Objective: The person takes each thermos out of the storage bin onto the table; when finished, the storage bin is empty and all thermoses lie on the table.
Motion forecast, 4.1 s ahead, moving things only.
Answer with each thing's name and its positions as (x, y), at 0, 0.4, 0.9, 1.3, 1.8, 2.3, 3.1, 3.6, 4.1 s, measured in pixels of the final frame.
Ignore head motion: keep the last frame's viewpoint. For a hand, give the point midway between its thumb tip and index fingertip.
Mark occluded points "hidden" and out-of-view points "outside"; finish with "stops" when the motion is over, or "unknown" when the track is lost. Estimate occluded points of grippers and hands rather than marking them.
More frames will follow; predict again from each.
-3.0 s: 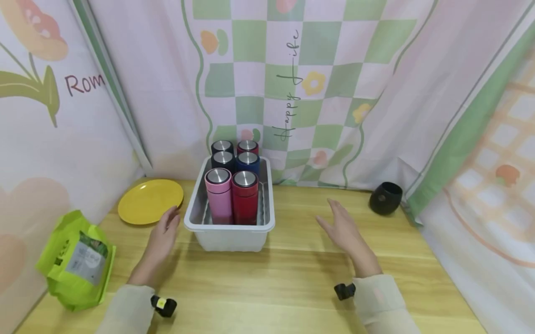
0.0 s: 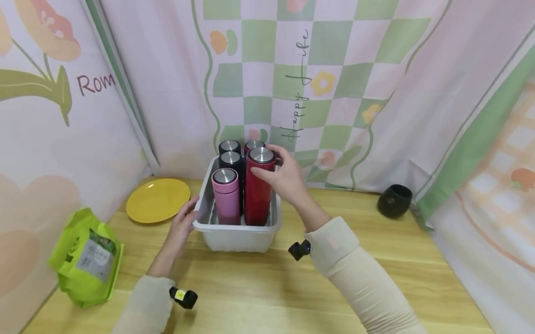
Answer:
red thermos: (259, 187) (274, 165) (315, 157) (345, 170) (355, 180) (366, 182) (370, 182) (371, 182) (375, 182)
right hand: (271, 156) (294, 130) (339, 118) (368, 136) (379, 151) (392, 154) (396, 155) (395, 155) (392, 139)

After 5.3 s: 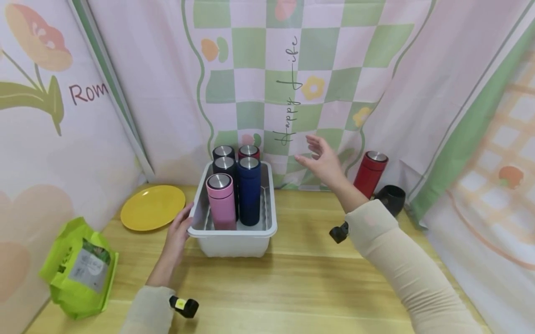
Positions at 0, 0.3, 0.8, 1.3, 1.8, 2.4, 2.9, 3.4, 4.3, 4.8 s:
pink thermos: (222, 201) (222, 201) (222, 201) (222, 202) (221, 202) (220, 203) (225, 198) (239, 186) (301, 161) (321, 170)
right hand: (312, 146) (292, 156) (257, 169) (236, 184) (230, 187) (228, 188) (234, 178) (248, 153) (320, 125) (340, 139)

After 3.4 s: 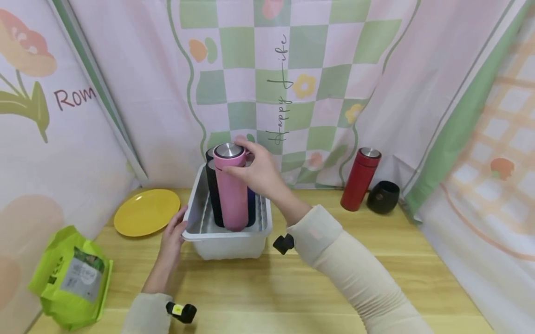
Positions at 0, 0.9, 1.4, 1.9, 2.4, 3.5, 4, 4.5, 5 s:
pink thermos: (232, 187) (293, 160) (313, 169) (327, 177) (332, 180) (332, 180) (331, 180) (334, 175) (334, 175)
right hand: (240, 154) (312, 124) (333, 137) (347, 149) (353, 153) (353, 155) (349, 151) (315, 142) (283, 148)

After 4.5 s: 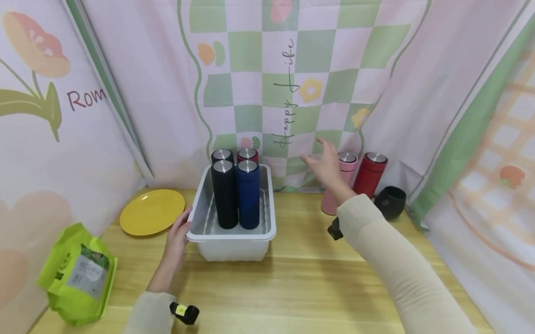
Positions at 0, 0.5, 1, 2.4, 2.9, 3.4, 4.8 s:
dark blue thermos: (248, 194) (248, 194) (248, 194) (249, 194) (252, 173) (272, 152) (302, 180)
right hand: (321, 146) (288, 151) (269, 158) (260, 166) (268, 143) (293, 117) (318, 155)

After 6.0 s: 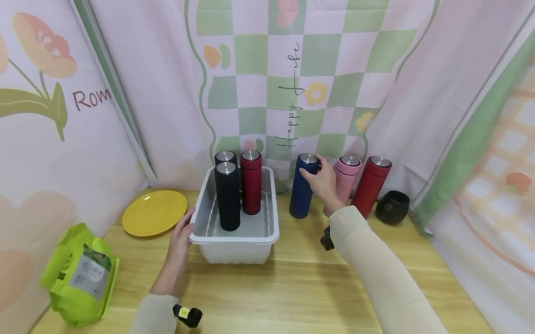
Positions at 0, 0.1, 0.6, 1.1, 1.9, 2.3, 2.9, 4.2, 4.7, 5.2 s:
black thermos: (228, 197) (228, 197) (228, 197) (228, 197) (228, 197) (228, 197) (228, 196) (233, 191) (245, 176) (273, 165)
right hand: (320, 162) (321, 162) (320, 161) (308, 155) (263, 156) (251, 157) (238, 166) (240, 160) (255, 140) (287, 123)

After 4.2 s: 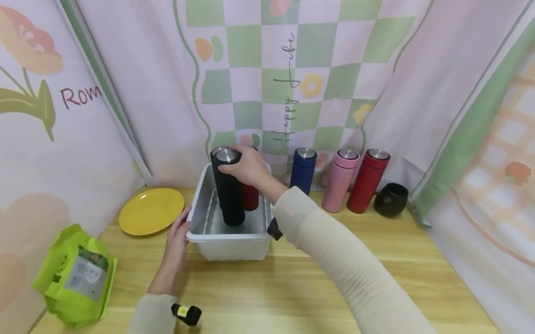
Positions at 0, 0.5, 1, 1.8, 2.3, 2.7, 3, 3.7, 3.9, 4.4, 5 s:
black thermos: (230, 187) (241, 172) (268, 160) (334, 178) (359, 189) (369, 197) (373, 201) (376, 202) (376, 202) (375, 202) (379, 198)
right hand: (236, 156) (250, 135) (282, 117) (355, 138) (382, 153) (393, 163) (398, 168) (404, 169) (404, 169) (402, 168) (383, 147)

